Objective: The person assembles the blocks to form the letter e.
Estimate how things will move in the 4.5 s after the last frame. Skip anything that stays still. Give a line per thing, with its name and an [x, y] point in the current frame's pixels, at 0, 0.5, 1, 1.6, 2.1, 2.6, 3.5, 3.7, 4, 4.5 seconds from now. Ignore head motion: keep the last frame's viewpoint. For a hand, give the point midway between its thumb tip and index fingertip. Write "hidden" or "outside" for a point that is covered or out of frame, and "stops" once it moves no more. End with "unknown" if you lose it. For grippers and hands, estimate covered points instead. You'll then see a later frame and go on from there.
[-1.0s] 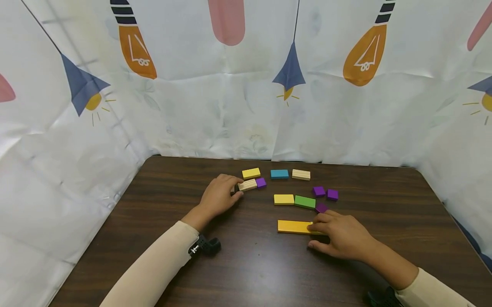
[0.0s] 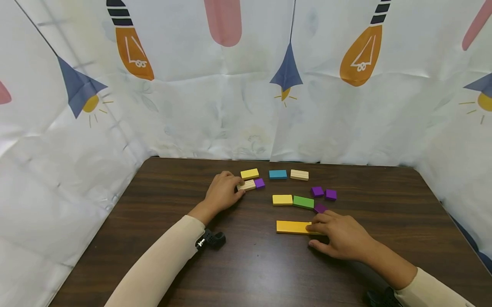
striped wooden block: [246, 185] [249, 189] [255, 199] [260, 205] [262, 207] stops
left hand: [233, 188] [235, 193] [240, 203] [246, 210] [251, 216] [250, 217] [249, 217] [250, 216] [249, 215] [234, 200]

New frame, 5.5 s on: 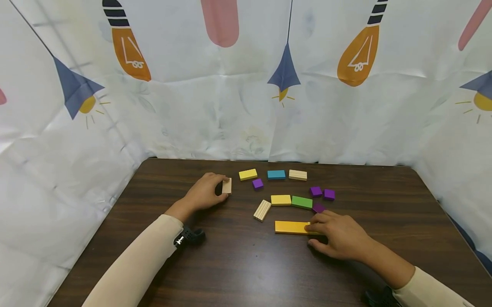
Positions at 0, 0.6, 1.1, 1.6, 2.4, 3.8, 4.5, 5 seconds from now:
plain wooden block: [227, 186] [230, 189] [243, 202] [249, 213] [253, 225] [254, 233] stops
left hand: [216, 188] [219, 193] [232, 207] [238, 218] [241, 231] [243, 240] stops

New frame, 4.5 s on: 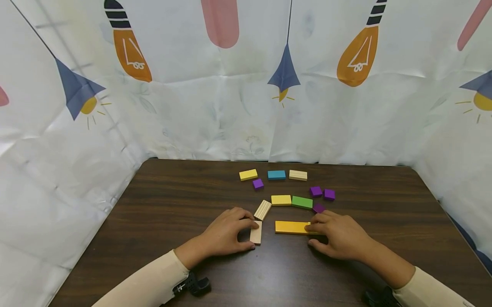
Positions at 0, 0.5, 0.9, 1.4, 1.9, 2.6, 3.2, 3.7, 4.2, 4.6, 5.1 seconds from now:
small purple cube: [258, 184] [258, 184] [258, 184] [258, 184] [258, 184] [258, 185] [256, 189] [257, 194] [263, 209] [267, 219] [269, 224]
left hand: [245, 239] [245, 239] [243, 223] [240, 196] [243, 189] [245, 190] [243, 193] [243, 198] [250, 214] [254, 224] [256, 229]

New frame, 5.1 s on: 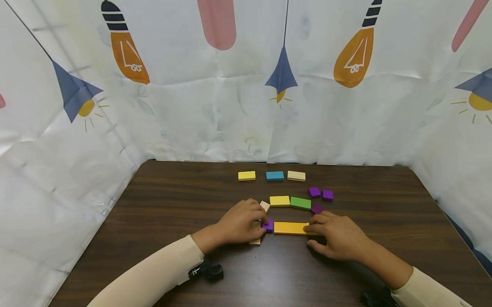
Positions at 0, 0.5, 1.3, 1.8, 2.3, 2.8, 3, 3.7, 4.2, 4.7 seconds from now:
left hand: [255, 230] [256, 231] [256, 230] [250, 212] [234, 191] [230, 181] [229, 181] [229, 182] [226, 184] [226, 187]

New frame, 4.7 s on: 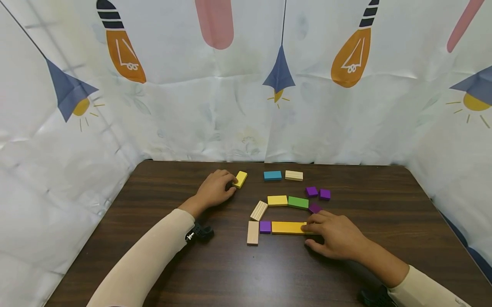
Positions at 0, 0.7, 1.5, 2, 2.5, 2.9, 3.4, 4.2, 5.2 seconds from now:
yellow rectangular block: [241, 179] [240, 180] [237, 187] [243, 196] [247, 209] [253, 224] [258, 240] [258, 259] [257, 259]
left hand: [224, 187] [226, 181] [223, 190] [228, 201] [233, 216] [238, 232] [243, 249] [242, 267] [243, 271]

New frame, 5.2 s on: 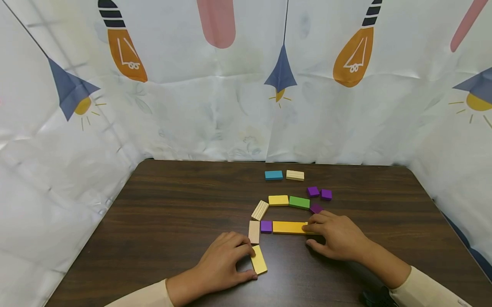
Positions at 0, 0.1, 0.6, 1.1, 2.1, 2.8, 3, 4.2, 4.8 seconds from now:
left hand: [244, 270] [244, 270] [246, 270] [247, 269] [252, 234] [268, 228] stops
right hand: [295, 240] [295, 240] [295, 240] [296, 240] [295, 240] [295, 240] [295, 240] [295, 240] [298, 230]

